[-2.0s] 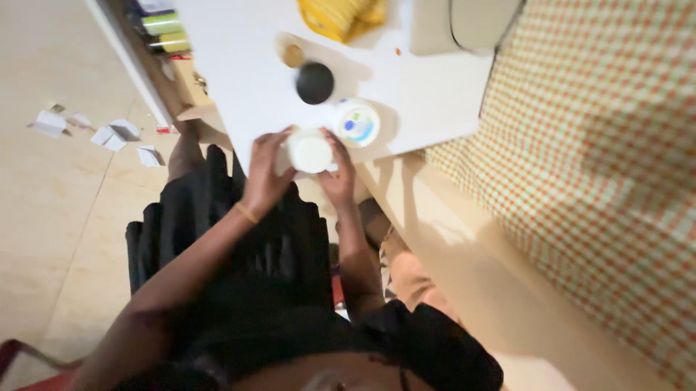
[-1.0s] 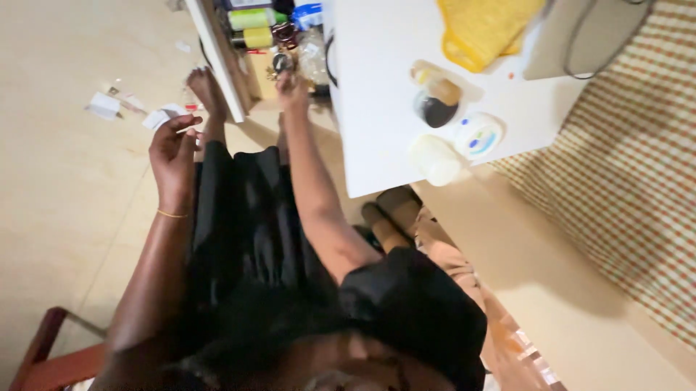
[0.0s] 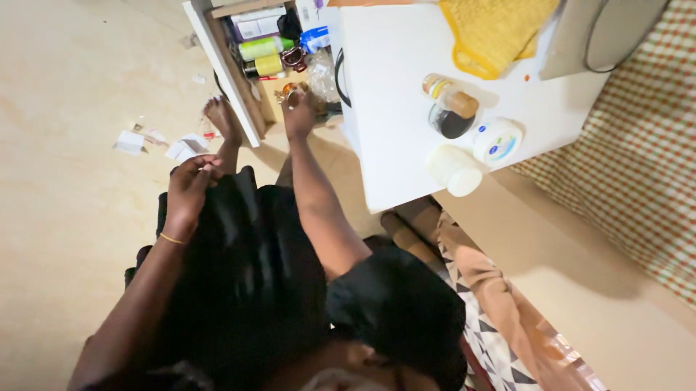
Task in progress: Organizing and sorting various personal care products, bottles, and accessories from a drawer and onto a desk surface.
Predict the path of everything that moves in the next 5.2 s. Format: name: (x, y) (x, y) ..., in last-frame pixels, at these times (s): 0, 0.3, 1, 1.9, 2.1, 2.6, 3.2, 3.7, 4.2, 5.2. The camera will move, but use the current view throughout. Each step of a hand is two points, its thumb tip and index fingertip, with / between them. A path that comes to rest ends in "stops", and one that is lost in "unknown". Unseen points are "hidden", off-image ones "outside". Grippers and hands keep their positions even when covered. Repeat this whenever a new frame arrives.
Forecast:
orange-labelled jar with shiny lid: (290, 92) (298, 116) (364, 175) (391, 114) stops
bunch of gold jewelry: hidden (288, 95) (288, 95) (288, 95) (288, 95) (275, 77) (260, 57) (222, 111) (205, 103) (320, 159)
left hand: (210, 164)/(218, 159) (246, 158)/(251, 149) (356, 201)/(356, 173) (222, 108)/(227, 103) (213, 103)/(218, 99) (212, 108)/(218, 104) (219, 99)/(226, 95) (209, 101)/(219, 104) (193, 98)/(209, 91) (323, 168)/(320, 140)
right hand: (283, 95)/(300, 91) (302, 123)/(303, 120) (356, 196)/(386, 177) (257, 69)/(259, 66) (275, 49)/(276, 44) (264, 46)/(268, 22) (254, 63)/(249, 58) (261, 83)/(261, 79) (274, 65)/(270, 58) (342, 161)/(339, 154)

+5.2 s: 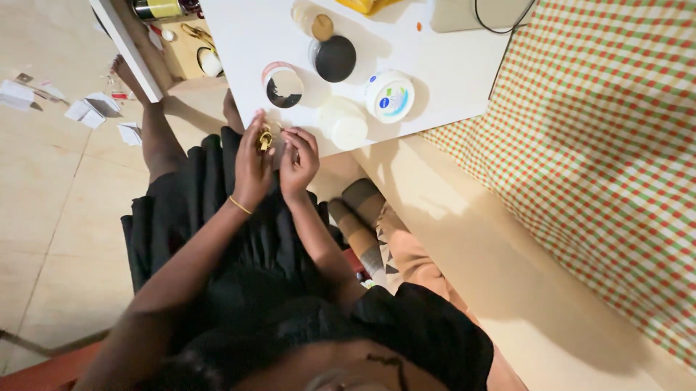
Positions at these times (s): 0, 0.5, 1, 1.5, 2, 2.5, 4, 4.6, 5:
bunch of gold jewelry: (264, 138) (259, 131) (269, 124) (274, 128) (297, 128) stops
small white round cap: hidden (271, 120) (289, 115) (302, 117) (312, 119) stops
long gold hair clips: (198, 34) (198, 34) (198, 34) (198, 34) (198, 34) (198, 34) (280, 170) (320, 144) (317, 147)
left hand: (270, 149)/(263, 118) (262, 150)/(235, 121) (258, 148)/(249, 119) (255, 137)/(254, 110) (216, 118)/(193, 92) (53, 88)/(64, 81) (266, 190)/(270, 173) (303, 166)/(310, 161) (279, 156)/(282, 154)
right hand: (289, 140)/(285, 133) (274, 141)/(285, 120) (266, 142)/(278, 118) (270, 139)/(279, 118) (243, 153)/(245, 149) (213, 46)/(213, 37) (335, 146)/(372, 147) (328, 156)/(343, 143) (309, 179)/(317, 173)

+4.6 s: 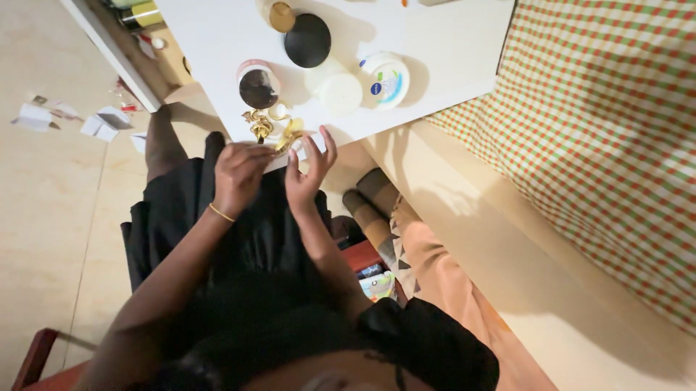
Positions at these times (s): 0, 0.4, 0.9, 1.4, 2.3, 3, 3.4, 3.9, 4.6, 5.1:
black hair band with yellow bead: (190, 58) (190, 58) (190, 58) (175, 67) (173, 128) (265, 94) (247, 81) stops
small white bottle: (193, 61) (193, 61) (201, 63) (168, 72) (191, 171) (296, 171) (317, 164) (321, 152) (283, 111) (283, 111)
yellow and black spray can: (141, 15) (141, 15) (141, 15) (141, 15) (141, 15) (141, 15) (141, 15) (141, 15) (141, 15) (160, 23)
left hand: (266, 163)/(271, 157) (239, 155)/(239, 152) (55, 112)/(70, 112) (37, 106)/(47, 102) (178, 148)/(179, 138) (277, 131)/(277, 125) (319, 193)/(313, 163) (300, 164)/(302, 146) (134, 137)/(138, 135) outside
right hand: (292, 150)/(305, 135) (277, 176)/(283, 169) (186, 73)/(196, 55) (158, 61)/(158, 55) (168, 178)/(176, 153) (291, 178)/(306, 157) (328, 167)/(329, 144) (317, 162)/(337, 140) (174, 156)/(174, 145) (151, 23)/(163, 22)

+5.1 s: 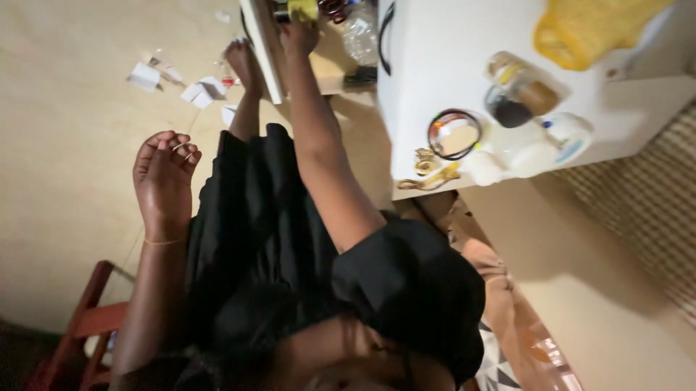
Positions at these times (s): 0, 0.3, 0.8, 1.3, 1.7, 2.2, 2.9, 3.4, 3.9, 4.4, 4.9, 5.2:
yellow and black spray can: (300, 10) (298, 30) (317, 143) (376, 162) (378, 151) (423, 57) (407, 85) stops
green bottle: outside outside outside outside outside outside outside outside (327, 182) (378, 167) (373, 149) (373, 149)
left hand: (164, 144)/(173, 139) (176, 137)/(184, 133) (299, 163)/(282, 132) (358, 177)/(352, 180) (371, 164)/(365, 145) (405, 79)/(417, 29) (65, 61)/(67, 58) (172, 80)/(163, 65) (311, 172)/(307, 151) (360, 149)/(366, 126) (117, 103)/(108, 83) (86, 73)/(97, 62)
right hand: (295, 9)/(300, 7) (294, 31)/(288, 38) (331, 162)/(316, 116) (379, 180)/(379, 139) (378, 178)/(397, 142) (368, 176)/(374, 166) outside outside (296, 173)/(338, 166) (327, 208)/(346, 200) outside outside

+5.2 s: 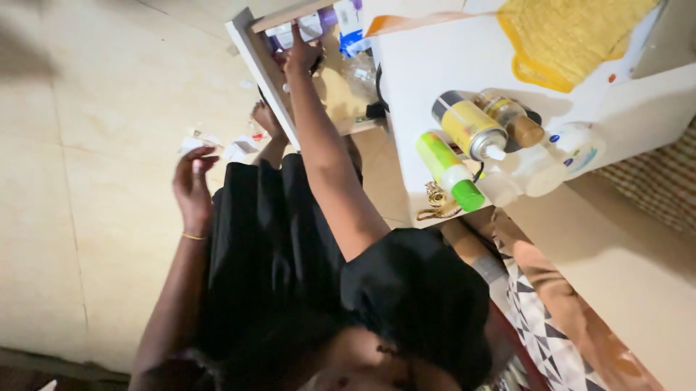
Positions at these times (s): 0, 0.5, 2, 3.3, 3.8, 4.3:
purple bottle: (301, 29) (282, 47) (414, 105) (494, 83) stops
black sunglasses: (341, 143) (341, 143) (341, 143) (307, 84) (337, 178) (431, 205)
left hand: (197, 163)/(203, 154) (206, 154)/(208, 146) (407, 118)/(416, 87) (245, 161)/(233, 144) (287, 185)/(283, 172) (403, 230)/(403, 220)
right hand: (291, 28)/(317, 41) (279, 49)/(288, 43) (350, 240)/(366, 211) (296, 97)/(305, 96) (339, 197)/(338, 188) (434, 237)/(433, 225)

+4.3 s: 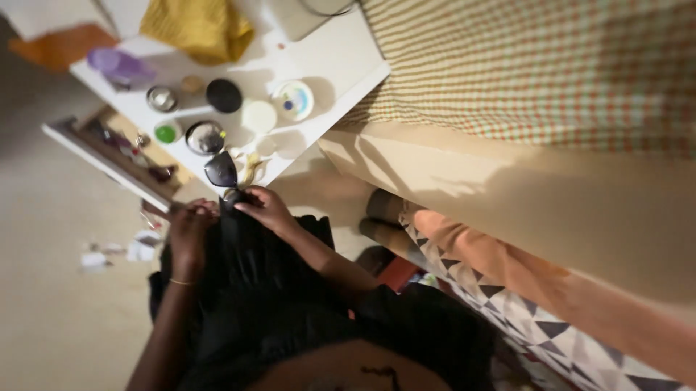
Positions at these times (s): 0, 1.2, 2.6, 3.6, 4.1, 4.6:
black sunglasses: (226, 180) (292, 36) (280, 17) stops
blue and white packet: hidden hidden (152, 89) (58, 197) (63, 201) (61, 204)
white box with purple print: (135, 80) (135, 80) (135, 80) (154, 80) (135, 94) (97, 184)
left hand: (200, 209)/(202, 202) (263, 128)/(266, 122) (16, 206)/(18, 200) (65, 208)/(71, 199) (54, 213)/(72, 199) (68, 198)/(78, 190)
right hand: (236, 205)/(236, 197) (310, 36)/(309, 19) (155, 87)/(154, 87) (136, 83)/(158, 81) (118, 116)/(143, 84) (76, 208)/(86, 157)

